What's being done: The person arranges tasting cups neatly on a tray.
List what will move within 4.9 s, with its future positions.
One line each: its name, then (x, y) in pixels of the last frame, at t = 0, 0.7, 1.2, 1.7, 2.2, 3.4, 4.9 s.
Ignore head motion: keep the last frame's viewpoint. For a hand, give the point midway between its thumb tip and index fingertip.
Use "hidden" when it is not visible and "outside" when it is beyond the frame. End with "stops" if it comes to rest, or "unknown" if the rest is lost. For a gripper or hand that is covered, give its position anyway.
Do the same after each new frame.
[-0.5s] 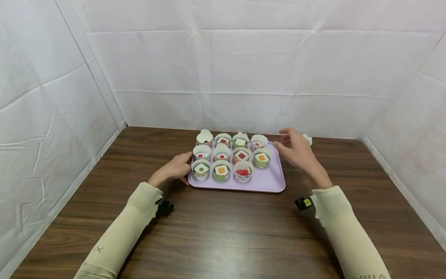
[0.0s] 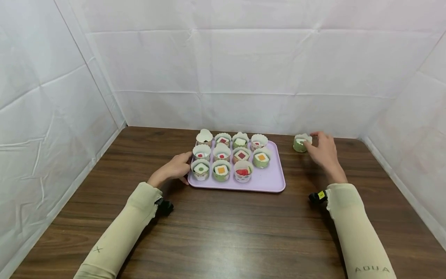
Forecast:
green paper tasting cup with green-dot sweet: (302, 143) (302, 145) (307, 151) (307, 152) (308, 153) (315, 151) (302, 150)
right hand: (306, 137) (304, 149) (304, 154) (304, 153) (308, 146) (313, 147) (299, 148)

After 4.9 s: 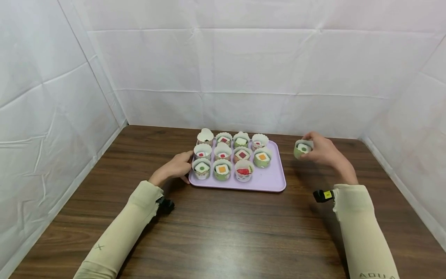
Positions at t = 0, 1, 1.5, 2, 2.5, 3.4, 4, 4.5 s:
green paper tasting cup with green-dot sweet: (303, 150) (287, 157) (279, 161) (272, 165) (266, 170) stops
right hand: (300, 148) (285, 156) (277, 160) (270, 164) (266, 169) (264, 171) (264, 162) (272, 155)

